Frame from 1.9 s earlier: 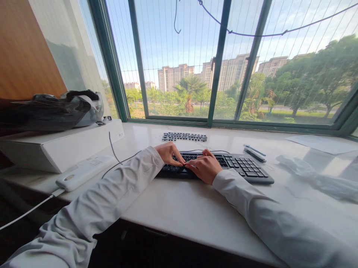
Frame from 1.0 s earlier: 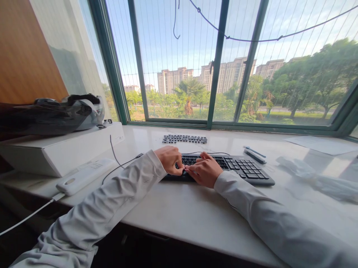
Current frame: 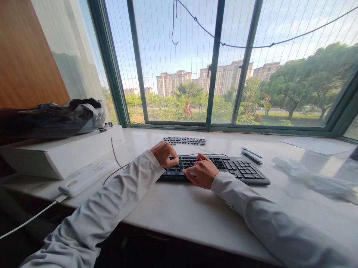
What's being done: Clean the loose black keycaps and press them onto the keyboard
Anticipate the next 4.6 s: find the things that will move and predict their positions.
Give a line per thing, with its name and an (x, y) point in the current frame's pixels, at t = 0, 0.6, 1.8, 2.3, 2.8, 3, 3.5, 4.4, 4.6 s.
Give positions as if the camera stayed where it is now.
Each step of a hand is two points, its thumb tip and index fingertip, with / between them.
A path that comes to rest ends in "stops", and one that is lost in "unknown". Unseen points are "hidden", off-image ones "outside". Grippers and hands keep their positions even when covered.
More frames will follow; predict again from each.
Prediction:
black keycap: hidden hidden hidden hidden (183, 138) (183, 144) (189, 157) (186, 165) (181, 167)
left hand: (178, 160)/(177, 163) (174, 153)/(174, 154) (174, 145)/(170, 142) (178, 146)/(176, 145) (185, 143)/(183, 140) (185, 148)/(184, 146) (190, 162)/(192, 152) (184, 167)/(185, 162) (180, 168)/(181, 164)
right hand: (186, 171)/(188, 174) (186, 171)/(188, 174) (189, 167)/(188, 167) (191, 166)/(191, 167) (192, 164)/(193, 166) (193, 163)/(194, 165) (192, 162)/(192, 156) (185, 166)/(187, 163) (183, 169)/(182, 165)

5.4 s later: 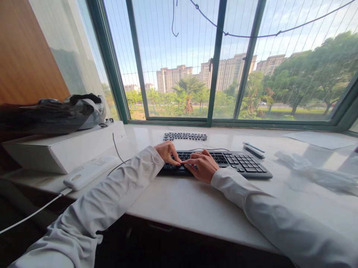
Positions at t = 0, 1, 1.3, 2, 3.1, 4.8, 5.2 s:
left hand: (180, 164)/(181, 161) (179, 166)/(177, 166) (180, 166)/(176, 166) (177, 154)/(176, 154) (174, 139)/(172, 139) (170, 140)/(173, 140) (174, 139)/(176, 139)
right hand: (186, 165)/(182, 163) (185, 169)/(184, 169) (185, 169)/(184, 169) (188, 163)/(188, 165) (198, 162)/(200, 165) (198, 162)/(201, 164) (199, 159)/(202, 162)

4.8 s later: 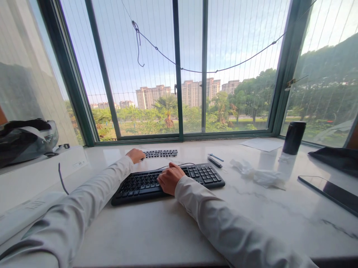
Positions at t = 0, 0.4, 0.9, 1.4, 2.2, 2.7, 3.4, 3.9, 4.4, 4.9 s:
white cleaning wipe: (242, 168) (242, 168) (242, 168) (220, 169) (166, 169) (170, 176) (174, 176) (174, 176) (171, 178) (170, 176)
black keycap: hidden hidden (162, 156) (163, 164) (166, 163) stops
left hand: (140, 160)/(144, 159) (143, 159)/(145, 158) (164, 160)/(162, 156) (165, 167)/(163, 164) (169, 166)/(168, 163) (170, 168)/(169, 166) (170, 168)/(171, 162) (170, 169)/(170, 161) (171, 169)/(170, 160) (169, 165)/(170, 160)
right hand: (161, 181)/(165, 183) (162, 178)/(166, 181) (196, 158)/(198, 159) (236, 162)/(237, 160) (166, 160)/(167, 160) (166, 168)/(165, 166) (169, 166)/(171, 166) (169, 166)/(171, 169) (169, 164)/(169, 171) (168, 163)/(167, 165)

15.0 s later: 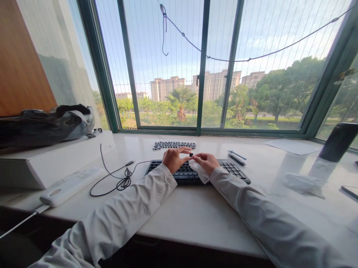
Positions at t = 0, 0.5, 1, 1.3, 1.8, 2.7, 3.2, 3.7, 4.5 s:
white cleaning wipe: (199, 170) (197, 172) (188, 178) (186, 180) (185, 180) (185, 181) (184, 183) (183, 183) hidden
black keycap: (191, 155) (183, 146) (162, 168) (164, 171) (164, 172) (164, 173) (163, 175) (162, 176) hidden
left hand: (192, 157)/(192, 148) (184, 149)/(183, 146) (162, 168)/(163, 167) (163, 172)/(164, 170) (163, 173)/(164, 170) (163, 173)/(165, 171) (159, 176)/(166, 174) (160, 178)/(166, 174) (164, 177)/(162, 180)
right hand: (192, 156)/(192, 158) (191, 160)/(192, 161) (185, 168)/(185, 169) (182, 171)/(183, 173) (181, 173)/(182, 174) (181, 174)/(181, 175) (180, 176)/(180, 177) (179, 177)/(179, 177) (168, 179)/(166, 178)

